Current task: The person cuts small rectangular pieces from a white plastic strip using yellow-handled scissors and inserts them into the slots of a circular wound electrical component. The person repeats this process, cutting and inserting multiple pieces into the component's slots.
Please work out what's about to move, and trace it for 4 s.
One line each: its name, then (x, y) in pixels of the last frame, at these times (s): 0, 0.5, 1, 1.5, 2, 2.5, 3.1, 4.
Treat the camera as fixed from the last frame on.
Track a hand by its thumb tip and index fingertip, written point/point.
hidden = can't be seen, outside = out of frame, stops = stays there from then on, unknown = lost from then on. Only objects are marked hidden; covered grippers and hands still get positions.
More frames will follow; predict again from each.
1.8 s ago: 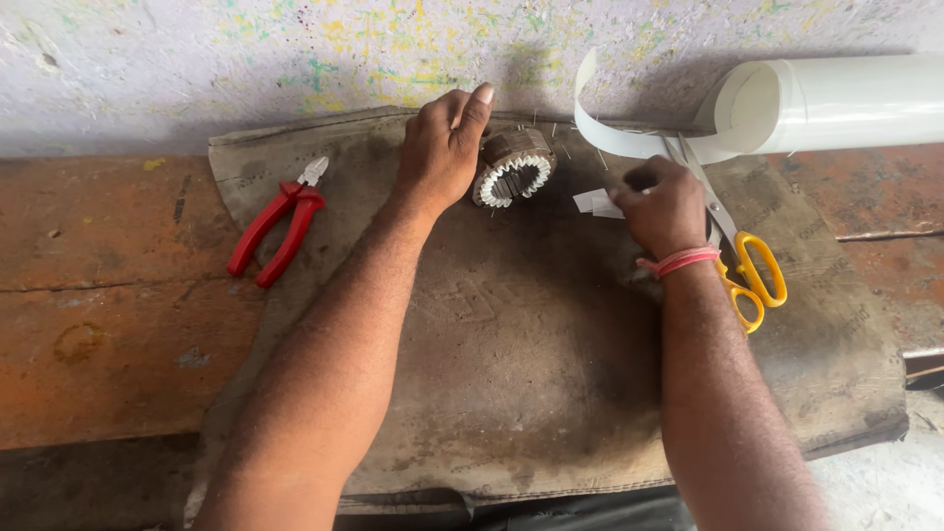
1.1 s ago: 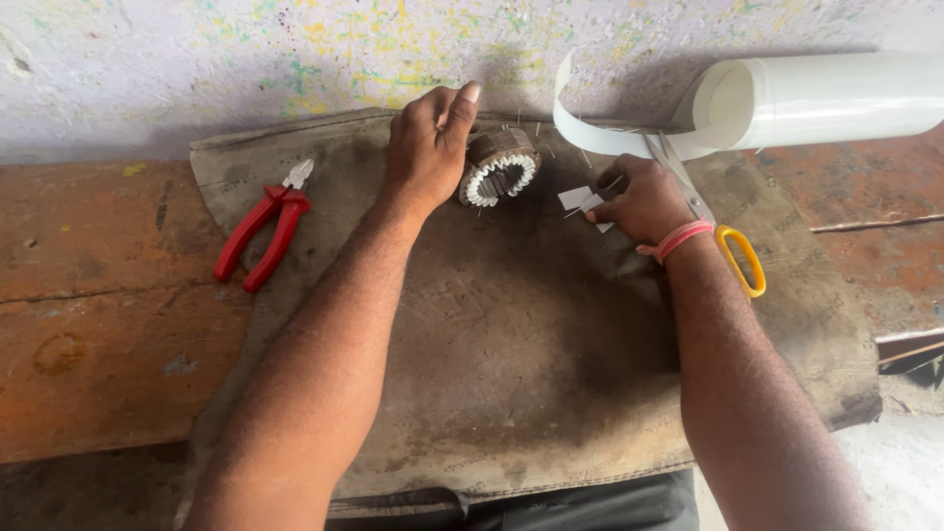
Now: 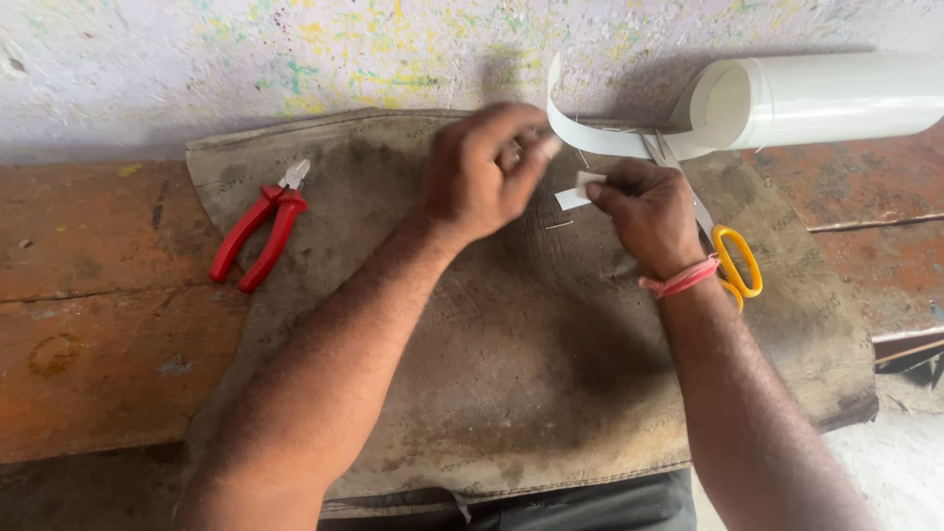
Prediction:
small white plastic piece: (590, 183) (547, 195) (552, 254) (553, 263) stops
smaller yellow-handled scissors: (729, 289) (729, 289) (729, 289) (729, 289) (729, 289) (729, 289) (729, 289) (666, 263)
left hand: (550, 138)/(544, 132) (543, 178)/(552, 177) (541, 238)/(547, 209) (542, 245)/(542, 230) (535, 245)/(538, 238) (536, 250)/(539, 242) (536, 249)/(543, 250) (539, 266)/(545, 256)
right hand: (590, 191)/(590, 181) (572, 231)/(563, 226) (575, 241)/(574, 219) (561, 250)/(549, 229) (558, 253)/(557, 242) (561, 254)/(558, 247) (565, 258)/(559, 250) (639, 233)/(653, 214)

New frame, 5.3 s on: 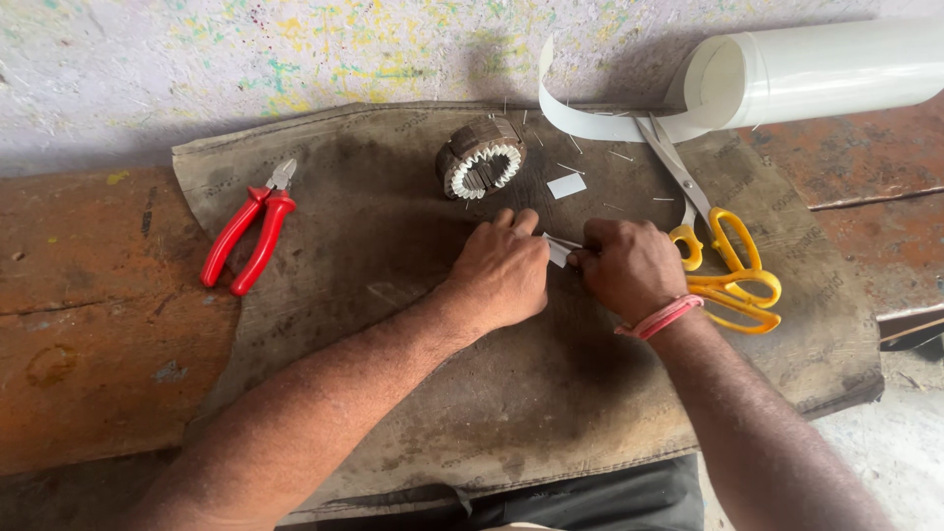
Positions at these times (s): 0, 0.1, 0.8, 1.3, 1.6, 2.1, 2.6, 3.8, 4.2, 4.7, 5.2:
small white plastic piece: (556, 252) (558, 250) (557, 253) (557, 250) (558, 236) (556, 232) (560, 231) (564, 221) (514, 159) (480, 177) (462, 176)
smaller yellow-handled scissors: (681, 283) (688, 282) (671, 272) (671, 278) (679, 288) (659, 282) stops
left hand: (523, 276)/(516, 277) (518, 276)/(514, 277) (518, 269)/(517, 269) (525, 271)/(518, 268) (548, 285)/(531, 258) (527, 244)/(559, 202) (527, 251)/(550, 188) (548, 224)/(541, 219) (503, 154)/(491, 161) (453, 122)/(454, 121) (451, 125)/(449, 142)
right hand: (573, 254)/(590, 253) (580, 240)/(591, 242) (573, 246)/(582, 247) (573, 240)/(587, 240) (583, 245)/(582, 239) (585, 264)/(558, 232) (586, 267)/(560, 240) (570, 241)/(580, 209) (525, 163)/(529, 157) (496, 193)/(485, 186) (487, 193)/(469, 179)

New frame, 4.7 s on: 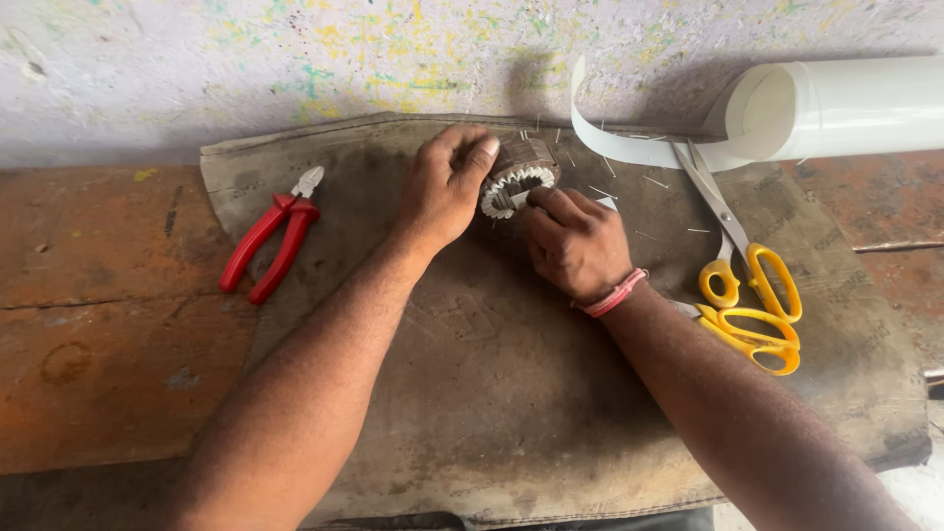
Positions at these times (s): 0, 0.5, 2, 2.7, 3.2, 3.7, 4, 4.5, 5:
small white plastic piece: (519, 199) (498, 196) (507, 197) (493, 125) (493, 125) (493, 125) (502, 117) (495, 128) hidden
left hand: (494, 140)/(493, 139) (491, 143)/(486, 159) (499, 147)/(504, 151) (505, 146)/(502, 142) (454, 115)/(460, 121) (477, 137)/(503, 117) (511, 129)/(467, 125) (487, 136)/(464, 120) (488, 143)/(464, 125)
right hand: (533, 216)/(523, 209) (523, 214)/(505, 199) (526, 223)/(517, 183) (516, 215)/(521, 208) (576, 185)/(575, 180) (577, 177)/(581, 174) (576, 177)/(580, 172) (571, 183)/(578, 173) (571, 184)/(577, 175)

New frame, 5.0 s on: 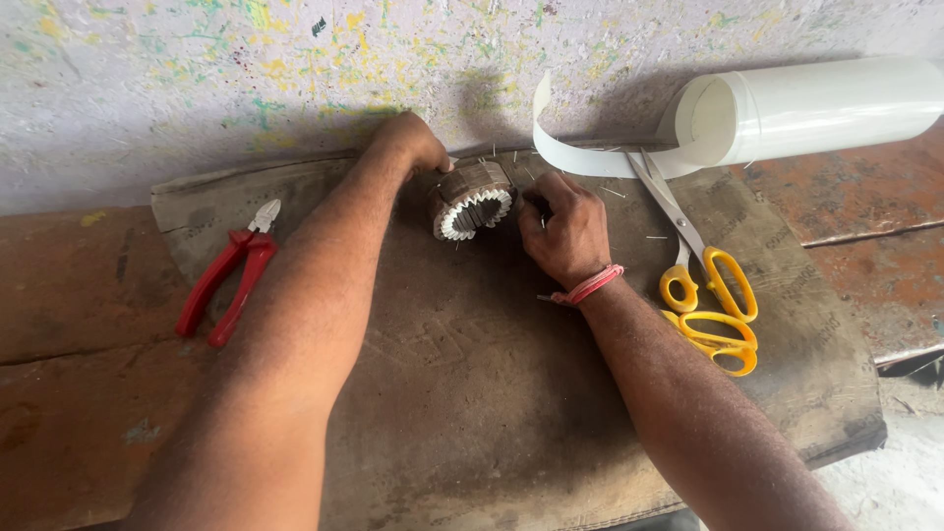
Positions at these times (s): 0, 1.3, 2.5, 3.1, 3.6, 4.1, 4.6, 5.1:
small white plastic piece: hidden (538, 206) (493, 117) (484, 124) (484, 124) (481, 126) (481, 127) (561, 199)
large yellow-handled scissors: (693, 240) (700, 243) (548, 252) (549, 254) (548, 255) (548, 257) (557, 252) (673, 226)
left hand: (449, 166)/(424, 150) (539, 198)/(533, 204) (507, 110)/(504, 93) (504, 114)/(500, 98) (505, 115)/(501, 100) (505, 117)/(499, 101) (504, 118)/(495, 112) (569, 195)/(546, 194)
right hand: (527, 204)/(532, 195) (693, 262)/(712, 232) (553, 326)/(551, 247) (559, 330)/(551, 252) (560, 331)/(551, 275) (557, 331)/(551, 281) (564, 322)/(559, 273) (656, 213)/(659, 202)

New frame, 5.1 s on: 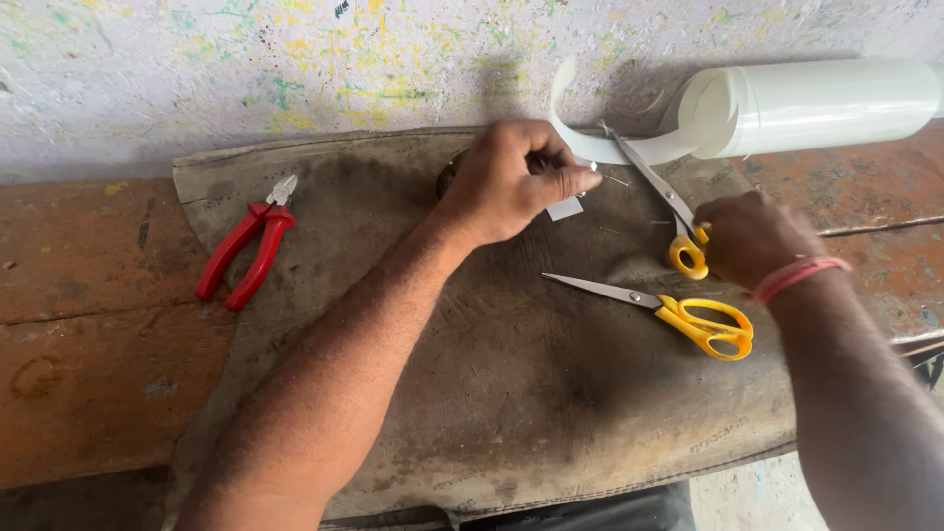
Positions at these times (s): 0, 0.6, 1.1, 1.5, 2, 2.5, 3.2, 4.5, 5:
small white plastic piece: (588, 171) (547, 132) (563, 235) (554, 253) (545, 271) stops
smaller yellow-handled scissors: (659, 304) (659, 304) (659, 304) (628, 245) (658, 276) stops
left hand: (587, 178)/(565, 177) (541, 118)/(526, 128) (557, 229)/(565, 212) (542, 247)/(551, 235) (541, 247)/(546, 221) (548, 257)/(551, 204) (535, 252)/(540, 230) (537, 253)/(546, 240) (537, 278)/(536, 252)
right hand: (670, 200)/(672, 191) (782, 51)/(683, 7) (594, 185)/(595, 182) (624, 234)/(628, 219) (565, 257)/(560, 228) (552, 267)/(549, 245) (552, 264)/(551, 255) (813, 300)/(841, 280) (548, 289)/(544, 256)

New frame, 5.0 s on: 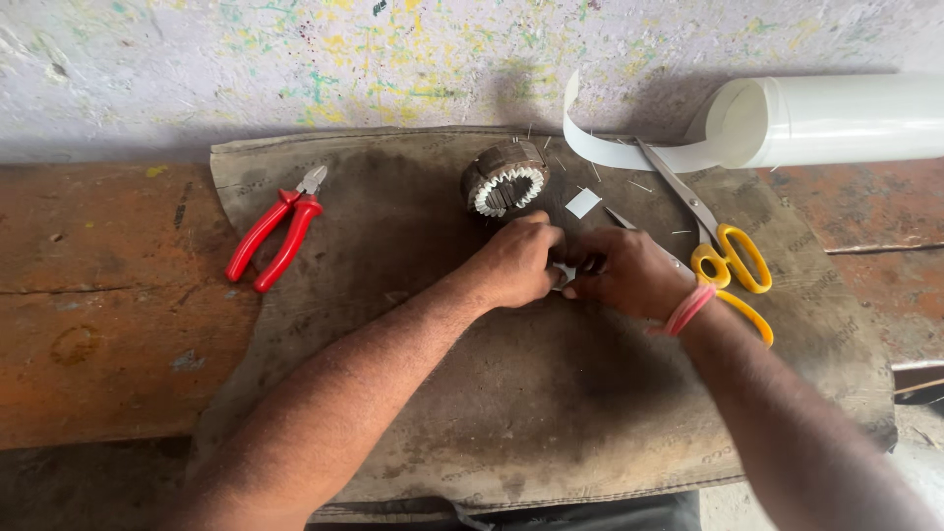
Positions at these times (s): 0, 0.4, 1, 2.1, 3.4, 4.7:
smaller yellow-handled scissors: (689, 276) (689, 276) (689, 276) (689, 276) (679, 309) (700, 309)
left hand: (556, 279)/(556, 253) (556, 277)/(555, 248) (551, 268)/(552, 266) (551, 253)/(558, 215) (532, 267)/(549, 258) (556, 279)/(566, 209)
right hand: (566, 290)/(564, 257) (569, 236)/(571, 230) (797, 62)/(776, 62) (567, 268)/(565, 253) (592, 281)/(574, 269) (583, 259)/(591, 252)

